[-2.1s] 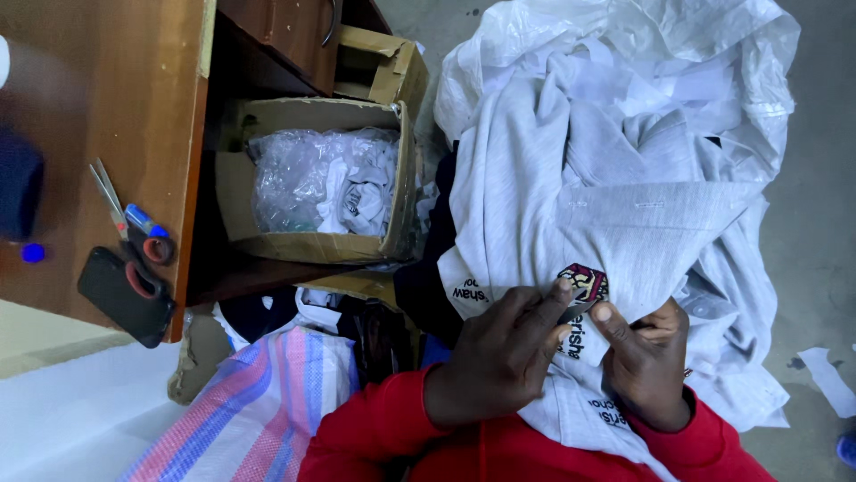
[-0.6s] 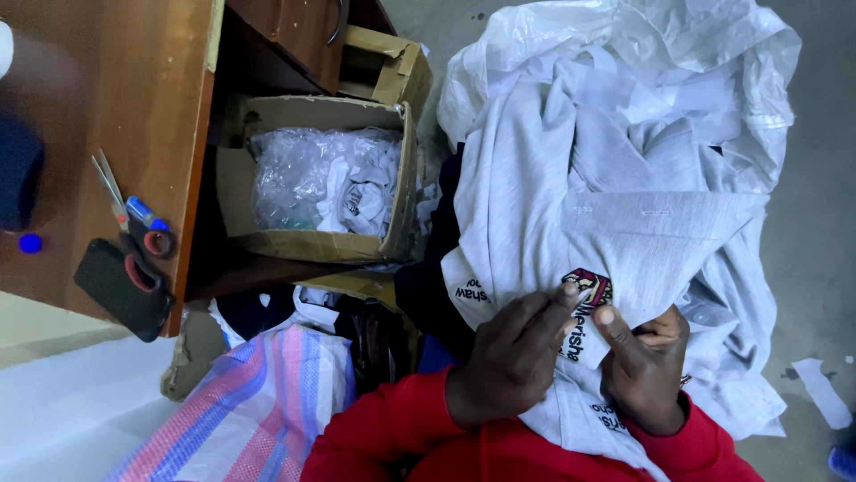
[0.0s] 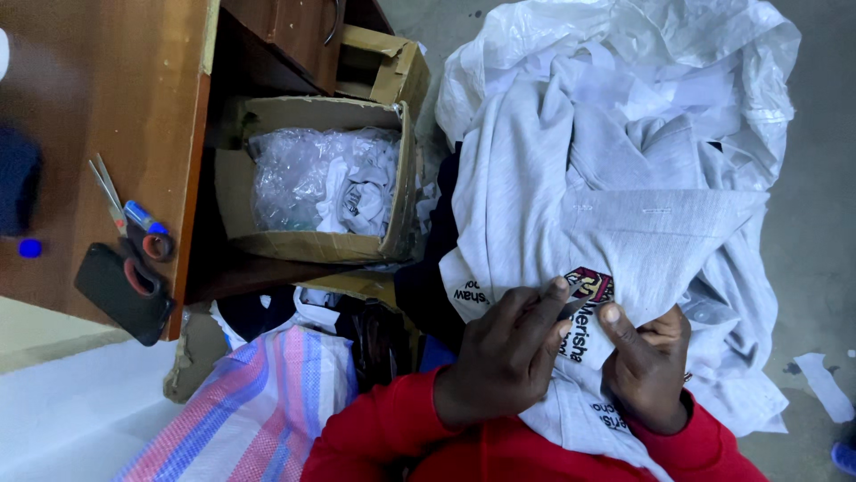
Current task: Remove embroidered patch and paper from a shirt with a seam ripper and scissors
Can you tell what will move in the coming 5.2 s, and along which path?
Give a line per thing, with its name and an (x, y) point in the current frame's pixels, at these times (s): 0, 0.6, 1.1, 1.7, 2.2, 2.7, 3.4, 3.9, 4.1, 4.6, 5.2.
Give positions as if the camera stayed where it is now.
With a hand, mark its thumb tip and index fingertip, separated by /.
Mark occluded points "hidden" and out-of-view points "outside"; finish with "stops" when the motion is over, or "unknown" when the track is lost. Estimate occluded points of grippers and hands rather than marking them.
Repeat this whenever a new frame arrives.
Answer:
grey polo shirt with school crest: (588, 234) (589, 234) (588, 234) (591, 234) (594, 236) (615, 230) (629, 257) (622, 211) (729, 129) (631, 215) (657, 197)
pink thread snips: (572, 303) (573, 299) (572, 300) (569, 298) (573, 294) (503, 232) (541, 278) (463, 283) (432, 320) (458, 325) (442, 254)
left hand: (566, 325)/(563, 283) (569, 325)/(565, 286) (573, 324)/(570, 283) (567, 316)/(564, 285) (567, 315)/(566, 283) (500, 238)/(519, 187) (558, 268)/(572, 267) (495, 269)/(523, 251) (482, 306)/(509, 283) (508, 317)/(505, 286) (538, 309)/(558, 260)
right hand: (607, 305)/(606, 314) (609, 306)/(613, 320) (611, 304)/(616, 324) (611, 303)/(597, 294) (611, 304)/(599, 283) (695, 277)/(667, 293) (556, 379)/(569, 363) (730, 138)/(752, 135) outside (587, 322)/(545, 304) (646, 216)/(657, 235)

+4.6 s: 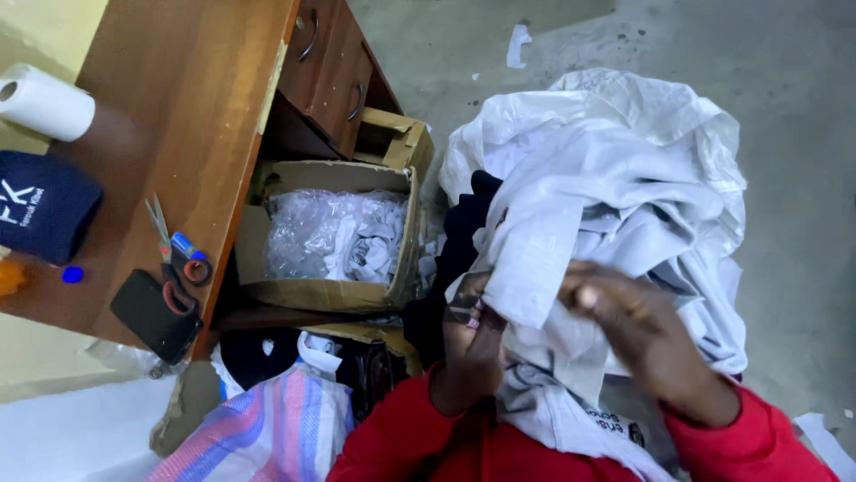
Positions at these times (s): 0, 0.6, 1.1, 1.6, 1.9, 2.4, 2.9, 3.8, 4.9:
grey polo shirt with school crest: (595, 221) (614, 212) (586, 218) (607, 224) (596, 233) (604, 235) (602, 240) (599, 243) (612, 236)
pink thread snips: (468, 316) (455, 260) (445, 218) (466, 279) (489, 288) (465, 278) (502, 298) (494, 263) hidden
white backing paper sheet: hidden hidden (606, 237) (566, 257) (546, 255) (562, 267) (569, 303) (545, 312) (579, 307)
left hand: (508, 308)/(505, 283) (532, 292)/(546, 259) (480, 213)/(496, 228) (475, 291)/(485, 256) (529, 294)/(521, 267) (518, 279)/(520, 260) (542, 310)/(544, 288) (548, 272)/(548, 284) (569, 288)/(563, 279)
right hand: (568, 297)/(537, 290) (610, 231)/(621, 247) (616, 222)/(650, 261) (585, 275)/(613, 260) (589, 282)/(594, 269) (561, 325)/(562, 275) (579, 292)/(600, 269) (553, 260)/(577, 288) (588, 304)/(588, 319)

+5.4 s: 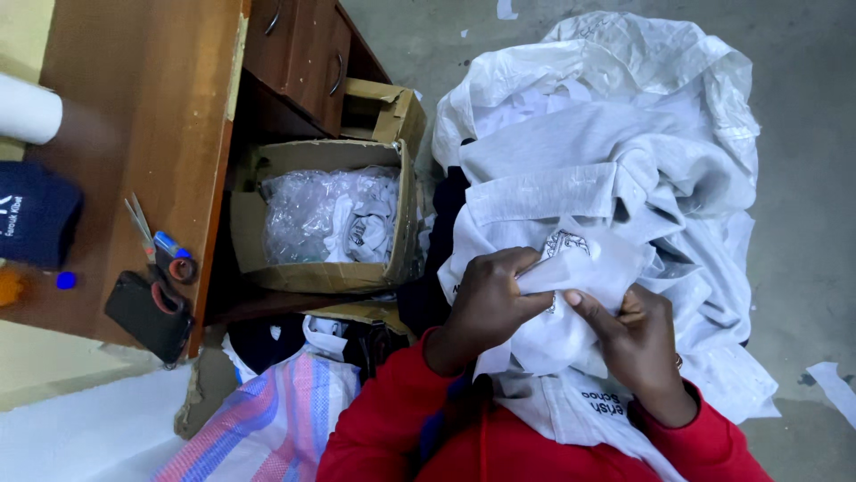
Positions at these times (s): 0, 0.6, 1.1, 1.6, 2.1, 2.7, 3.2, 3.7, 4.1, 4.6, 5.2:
grey polo shirt with school crest: (602, 208) (583, 214) (581, 202) (588, 201) (601, 174) (562, 203) (561, 238) (518, 227) (528, 214) (574, 208) (591, 213)
pink thread snips: hidden hidden hidden hidden (504, 48) (445, 298) (421, 339) (194, 211) (170, 196) (177, 210) (177, 210)
scissors with red and black handles: (155, 258) (155, 258) (155, 258) (155, 258) (155, 258) (155, 258) (155, 258) (155, 258) (155, 258) (149, 254) (472, 318)
white backing paper sheet: (575, 288) (718, 340) (608, 357) (450, 96) (534, 48) hidden hidden hidden hidden hidden hidden
white paper trimmings: hidden hidden hidden hidden hidden hidden hidden hidden hidden (641, 274) (582, 270)
left hand: (555, 290)/(539, 280) (527, 265)/(527, 256) (507, 281)/(515, 247) (472, 57)/(457, 57) (542, 44)/(503, 55) (477, 304)/(477, 286) (466, 370)/(454, 365) (222, 229)/(187, 206) (166, 211)/(171, 207) (163, 261)/(162, 273) (452, 377)/(454, 326)
right hand: (557, 286)/(581, 316) (709, 331)/(717, 329) (560, 327)/(536, 237) (514, 244)/(524, 228) (518, 246)/(542, 242) (577, 259)/(596, 234) (506, 345)/(489, 307) (554, 331)/(511, 296) (542, 293)/(549, 281) (626, 273)/(631, 300) (577, 270)/(549, 255)

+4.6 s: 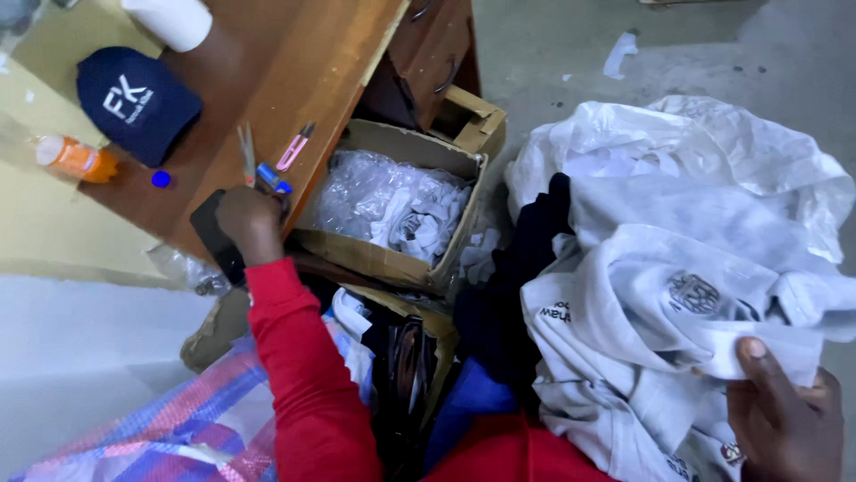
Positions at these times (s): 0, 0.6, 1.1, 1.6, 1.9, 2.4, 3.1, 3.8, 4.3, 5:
grey polo shirt with school crest: (695, 268) (741, 275) (736, 274) (725, 275) (723, 273) (724, 274) (713, 276) (733, 271) (721, 272) (713, 271)
scissors with red and black handles: (250, 181) (560, 339) (559, 381) (595, 352) (597, 350) (532, 299) (721, 392) (535, 392) (566, 361) (596, 355)
white paper trimmings: (762, 351) (726, 325) (729, 328) (692, 340) (690, 360) (699, 376) (706, 353) (714, 327) (677, 333) (670, 353)
left hand: (261, 191)/(254, 202) (527, 388)/(538, 341) (511, 426)/(541, 375) (556, 399)/(570, 340) (551, 402)/(561, 361) (526, 352)/(532, 302) (634, 381)/(659, 338) (493, 433)/(517, 403) (519, 408)/(538, 367) (544, 400)/(573, 353)
right hand: (746, 345)/(741, 373) (724, 323)/(690, 301) (734, 325)/(701, 305) (679, 348)/(679, 376) (664, 354)/(668, 368) (690, 377)/(699, 390) (637, 338)/(649, 358) (717, 310)/(692, 336) (683, 322)/(696, 362) (672, 337)/(660, 355)

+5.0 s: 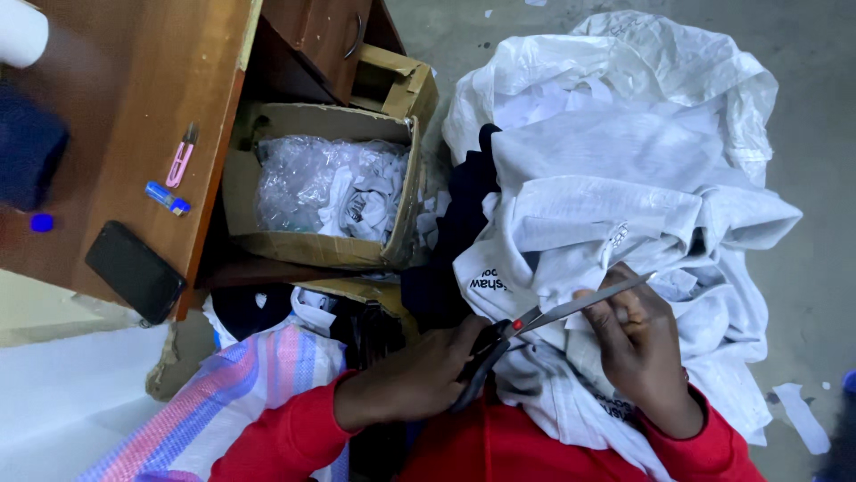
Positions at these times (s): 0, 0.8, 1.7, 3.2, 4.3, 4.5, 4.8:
grey polo shirt with school crest: (622, 214) (626, 213) (641, 208) (642, 229) (640, 216) (624, 200) (485, 94)
scissors with red and black handles: (522, 324) (535, 316) (570, 155) (510, 364) (633, 228) (658, 231) outside
white paper trimmings: (588, 311) hidden (656, 324) (659, 294) (597, 307) (620, 309) (583, 309)
left hand: (477, 382)/(500, 327) (504, 378)/(507, 331) (567, 216)/(539, 174) (434, 391)/(460, 353) (575, 291)/(556, 203) (589, 247)/(577, 195) (259, 69)/(179, 32)
right hand: (587, 294)/(581, 313) (559, 318)/(565, 331) (645, 306)/(641, 316) (668, 298)/(646, 326) (602, 305)/(609, 335) (621, 307)/(625, 339) (583, 314)/(590, 321)

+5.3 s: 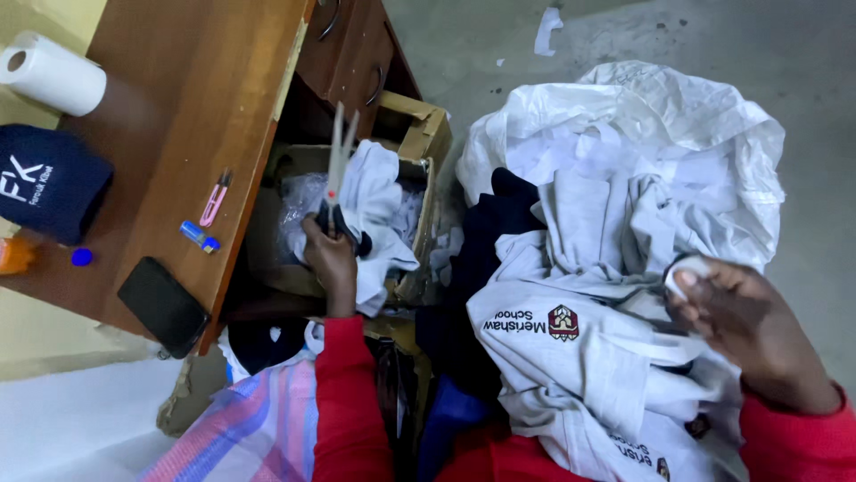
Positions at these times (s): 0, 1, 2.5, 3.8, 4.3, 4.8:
grey polo shirt with school crest: (374, 221) (383, 252) stops
grey polo shirt with school crest: (588, 315) (588, 315) (619, 312) (630, 304) stops
pink thread snips: (215, 199) (215, 199) (522, 310) (609, 341) stops
scissors with red and black handles: (333, 194) (140, 247) (162, 221) stops
left hand: (339, 234)/(322, 218) (175, 274)/(153, 276) (560, 327)/(556, 299) (598, 354)/(612, 320) (599, 356)/(608, 321) (601, 360)/(608, 324)
right hand: (683, 277)/(681, 288) (638, 254)/(643, 208) (670, 350)/(681, 339) (647, 328)/(632, 316) (648, 328)/(629, 320) (647, 330)/(629, 323)

